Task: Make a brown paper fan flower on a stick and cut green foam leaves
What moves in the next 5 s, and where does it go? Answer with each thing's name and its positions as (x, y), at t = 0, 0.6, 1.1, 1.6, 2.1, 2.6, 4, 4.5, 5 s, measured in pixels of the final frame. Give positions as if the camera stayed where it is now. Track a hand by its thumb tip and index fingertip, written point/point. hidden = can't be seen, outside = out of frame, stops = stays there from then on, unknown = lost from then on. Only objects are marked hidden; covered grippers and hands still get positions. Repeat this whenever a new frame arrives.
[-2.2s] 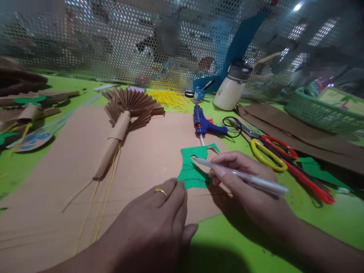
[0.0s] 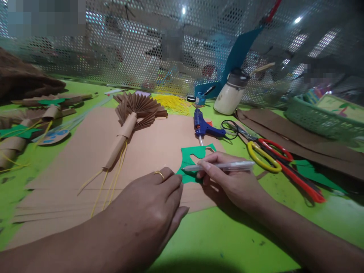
silver-white pen: (220, 167) (237, 169) (242, 166) (238, 163) (239, 166) (231, 177) (228, 173) (229, 177) (230, 177)
right hand: (202, 162)/(200, 172) (215, 165)/(219, 177) (222, 164)/(226, 174) (218, 155)/(212, 160) (214, 160)/(213, 168) (206, 175)/(206, 182) (206, 169)/(200, 176) (206, 174)/(204, 185) (206, 175)/(205, 185)

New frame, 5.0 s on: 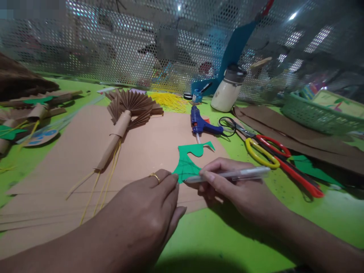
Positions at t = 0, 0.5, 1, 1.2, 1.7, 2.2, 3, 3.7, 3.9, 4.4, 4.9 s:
silver-white pen: (227, 175) (227, 176) (228, 175) (228, 174) (229, 171) (234, 163) (238, 160) (240, 160) (240, 157) (238, 155) (236, 159)
left hand: (185, 205)/(183, 193) (185, 203)/(183, 191) (186, 204)/(184, 191) (187, 205)/(183, 192) (185, 204)/(186, 193) (185, 203)/(184, 193) (186, 205)/(184, 191) (184, 202)/(183, 195) (183, 202)/(182, 194) (181, 198)/(174, 197) (183, 196)/(173, 198)
right hand: (203, 173)/(203, 184) (202, 175)/(202, 185) (204, 174)/(203, 185) (205, 173)/(204, 185) (206, 167)/(207, 178) (210, 158)/(211, 169) (215, 154)/(214, 159) (212, 156)/(217, 163) (213, 154)/(218, 159) (217, 149)/(211, 155) (214, 152)/(209, 157)

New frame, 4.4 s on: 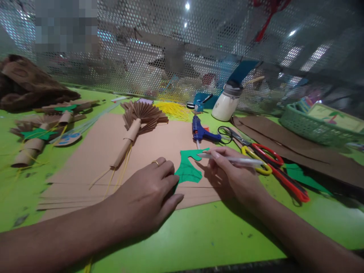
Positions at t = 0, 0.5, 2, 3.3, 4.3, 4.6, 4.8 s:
silver-white pen: (230, 159) (229, 162) (221, 165) (215, 164) (219, 161) (230, 157) (232, 160)
left hand: (182, 193)/(176, 194) (183, 191)/(175, 194) (179, 184)/(182, 185) (180, 186)/(181, 189) (180, 185)/(183, 186) stops
right hand: (213, 153)/(208, 158) (211, 156)/(207, 160) (205, 160)/(201, 160) (200, 159)/(201, 164) (205, 158)/(203, 160) (214, 153)/(215, 159) (214, 158)/(218, 166)

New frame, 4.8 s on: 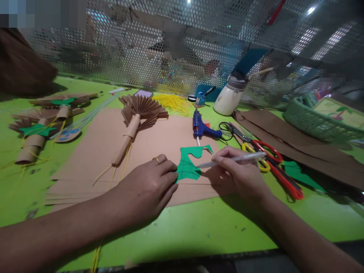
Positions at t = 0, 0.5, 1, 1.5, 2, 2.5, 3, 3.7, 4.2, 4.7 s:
silver-white pen: (231, 160) (227, 163) (225, 162) (217, 161) (215, 161) (215, 162) (215, 162) (216, 165) stops
right hand: (214, 157)/(216, 165) (210, 160)/(214, 168) (209, 157)/(209, 164) (202, 157)/(198, 158) (201, 158)/(197, 158) (200, 159)/(196, 159) (199, 159)/(197, 161) (200, 161)/(198, 164) stops

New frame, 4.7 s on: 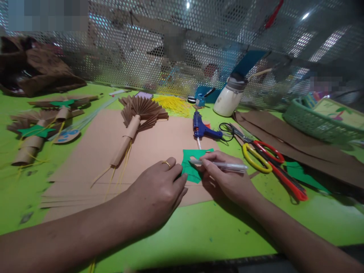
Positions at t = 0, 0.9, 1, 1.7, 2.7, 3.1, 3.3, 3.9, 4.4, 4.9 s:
silver-white pen: (220, 165) (219, 169) (222, 170) (230, 175) (238, 176) (240, 168) (238, 163) (226, 164) (223, 154) (224, 152)
left hand: (187, 187)/(185, 184) (187, 187)/(185, 184) (188, 187)/(186, 184) (188, 187)/(185, 184) (188, 188)/(185, 185) (188, 188)/(185, 185) (188, 187)/(186, 181) (178, 180)/(180, 165) (178, 181)/(183, 166) (177, 182)/(180, 171)
right hand: (202, 160)/(201, 165) (203, 164)/(200, 170) (204, 165)/(202, 171) (209, 170)/(210, 179) (218, 174)/(219, 185) (220, 160)/(216, 166) (220, 153)/(214, 152) (212, 159)/(208, 150) (219, 149)/(216, 136) (210, 151)/(204, 147)

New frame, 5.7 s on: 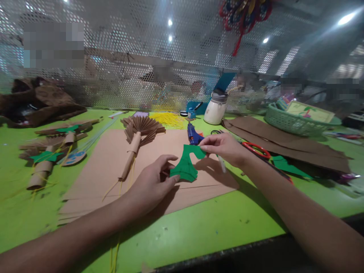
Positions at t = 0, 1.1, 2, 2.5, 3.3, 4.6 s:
green foam cutout piece: (185, 165) (181, 157) (180, 158) (179, 159) (179, 154) (175, 136)
left hand: (180, 175)/(180, 160) (180, 169)/(179, 162) (180, 172)/(185, 174) (169, 156)/(185, 165) (181, 168)/(186, 170) (177, 146)/(175, 144)
right hand: (200, 149)/(199, 149) (187, 172)/(190, 176) (186, 174)/(190, 180) (187, 172)/(194, 180) (186, 168)/(191, 179) (243, 154)/(238, 144)

